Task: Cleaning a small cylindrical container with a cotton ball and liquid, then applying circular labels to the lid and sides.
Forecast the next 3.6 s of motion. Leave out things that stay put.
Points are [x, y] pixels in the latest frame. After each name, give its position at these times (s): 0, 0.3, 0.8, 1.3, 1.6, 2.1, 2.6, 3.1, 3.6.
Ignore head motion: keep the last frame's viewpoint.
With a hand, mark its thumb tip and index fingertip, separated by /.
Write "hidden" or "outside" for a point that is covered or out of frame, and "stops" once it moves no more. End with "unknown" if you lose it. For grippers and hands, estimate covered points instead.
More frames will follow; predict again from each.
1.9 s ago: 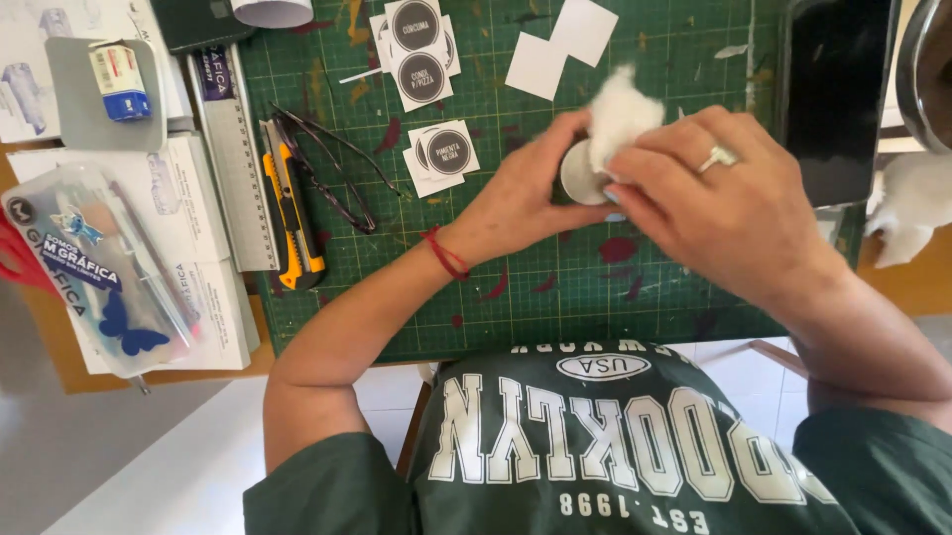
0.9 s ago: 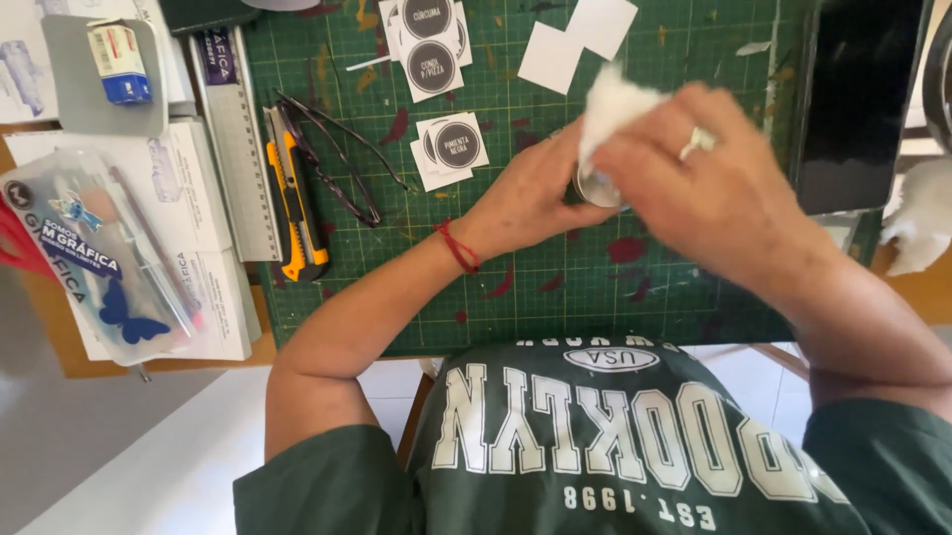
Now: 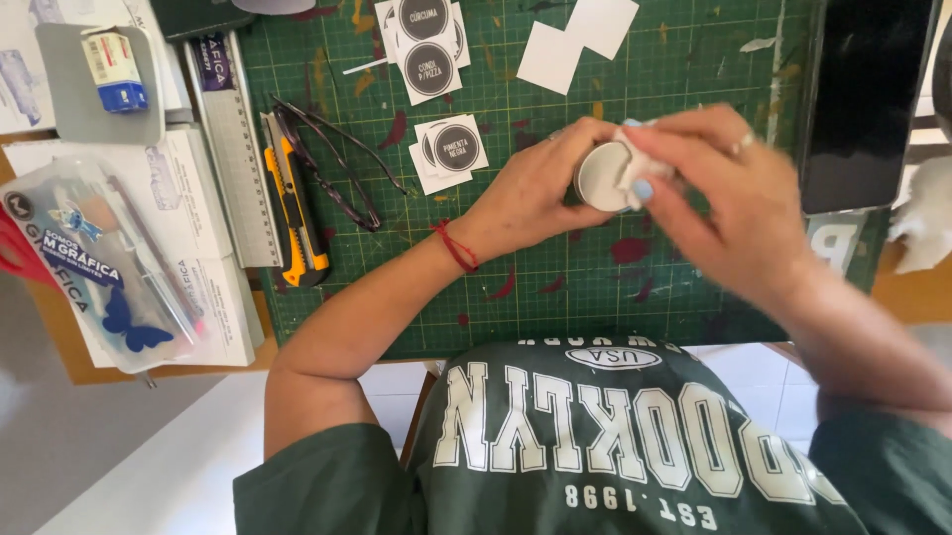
white cotton ball: [640, 163] [644, 194] [588, 136] [674, 129] [576, 185] [646, 179] [594, 185] [660, 132] [689, 59]
small jar with plain silver lid: [605, 177] [608, 177] [609, 176] [609, 174] [609, 156] [606, 176] [616, 164] [609, 176] [600, 177]
left hand: [620, 213]/[623, 147] [623, 212]/[628, 137] [611, 205]/[612, 125] [613, 209]/[622, 146] [612, 204]/[616, 147] [618, 210]/[622, 148] [616, 209]/[620, 149] [617, 216]/[620, 148] [614, 245]/[592, 69]
right hand: [641, 177]/[633, 127] [635, 228]/[644, 191] [589, 177]/[574, 174] [663, 171]/[669, 170] [582, 209]/[579, 218] [662, 195]/[653, 158] [585, 191]/[599, 197] [719, 147]/[683, 130] [740, 42]/[733, 19]

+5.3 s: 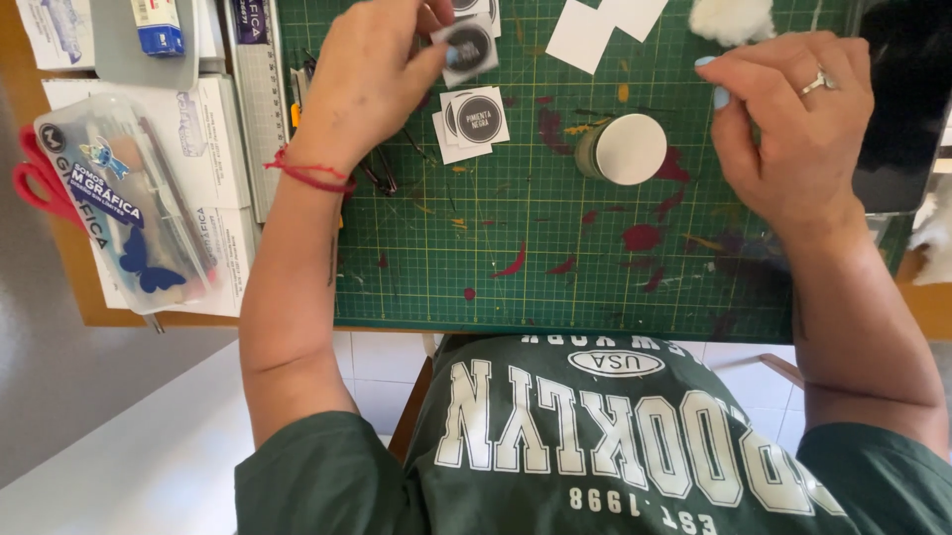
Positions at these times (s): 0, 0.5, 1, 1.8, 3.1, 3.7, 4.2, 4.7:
round black label 'Condi p/Pizza': [467, 49] [489, 117] [489, 117] hidden hidden hidden hidden hidden
round black label 'Provenzal': hidden hidden hidden [453, 8] [483, 105] hidden hidden hidden
round black label 'Jengibre': hidden hidden hidden hidden outside [494, 108] stops
round black label 'Nuez Moscada': hidden hidden hidden hidden [471, 15] [470, 10] outside [476, 64]
left hand: [438, 49]/[441, 27] [443, 18]/[401, 40] outside [437, 19]/outside [425, 0]/[407, 18] [450, 24]/[435, 3] outside [441, 26]/outside

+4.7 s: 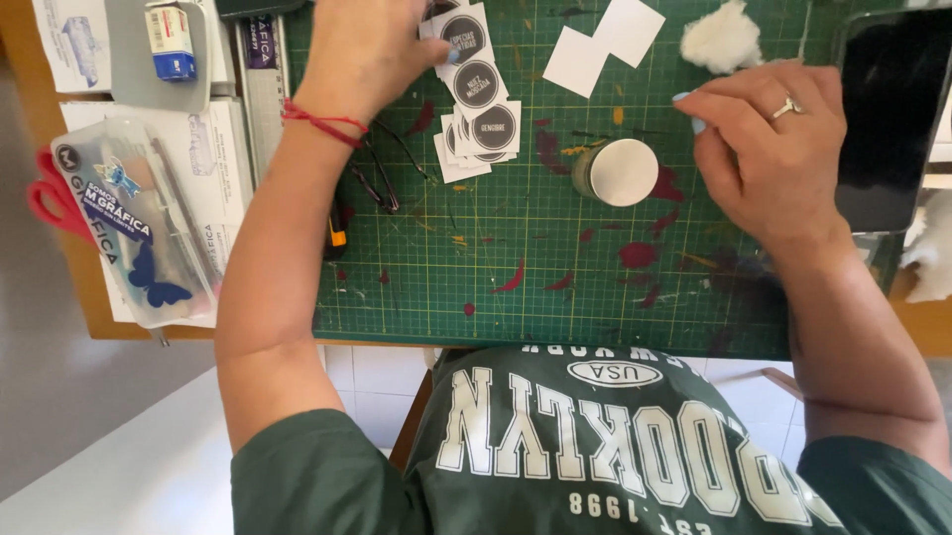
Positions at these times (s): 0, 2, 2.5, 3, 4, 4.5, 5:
round black label 'Especias Surtidas': [463, 36] hidden hidden [533, 9] stops
round black label 'Ajo en Polvo': hidden hidden hidden [448, 12] [501, 73] stops
round black label 'Pimentón': hidden [454, 45] [454, 45] [454, 45] [454, 45] [451, 41] [435, 68]

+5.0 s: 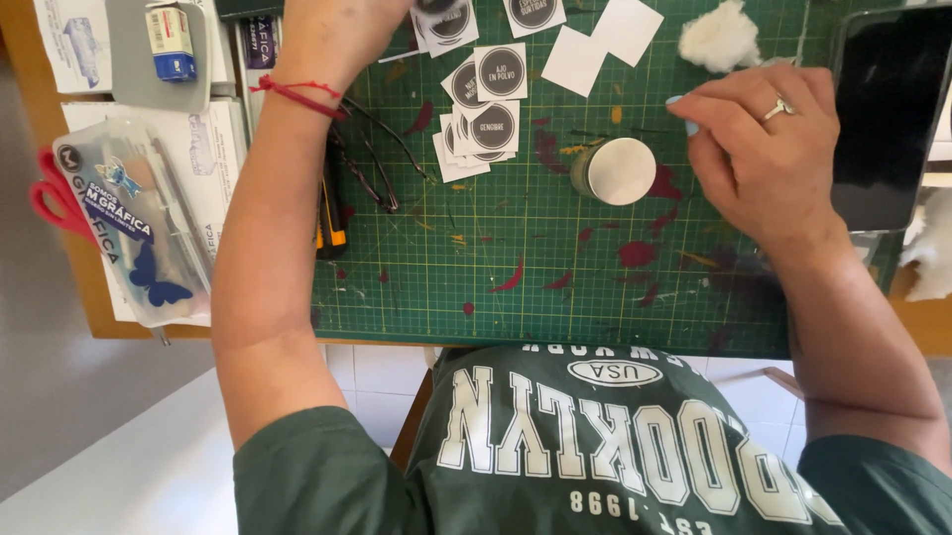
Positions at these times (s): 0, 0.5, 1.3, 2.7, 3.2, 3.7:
round black label 'Pimentón': [434, 68] [417, 95] stops
round black label 'Pimienta en Grano': hidden [448, 16] hidden [432, 69] stops
right hand: [710, 106]/[676, 106] [709, 106]/[674, 107] [712, 107]/[678, 108] [710, 112]/[675, 111] [710, 112]/[678, 111] [732, 104]/[705, 89]

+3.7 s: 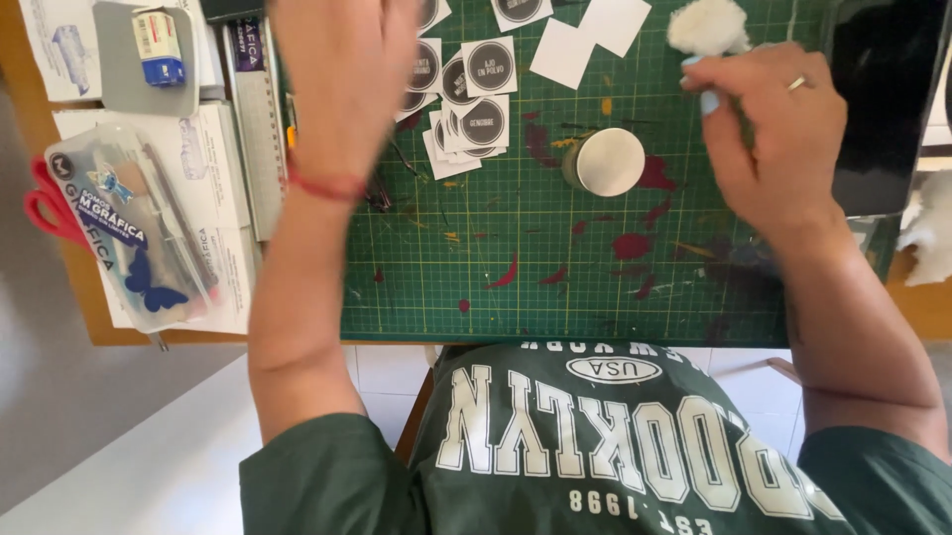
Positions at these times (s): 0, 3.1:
left hand: outside/[434, 41] [620, 200]/[636, 123]

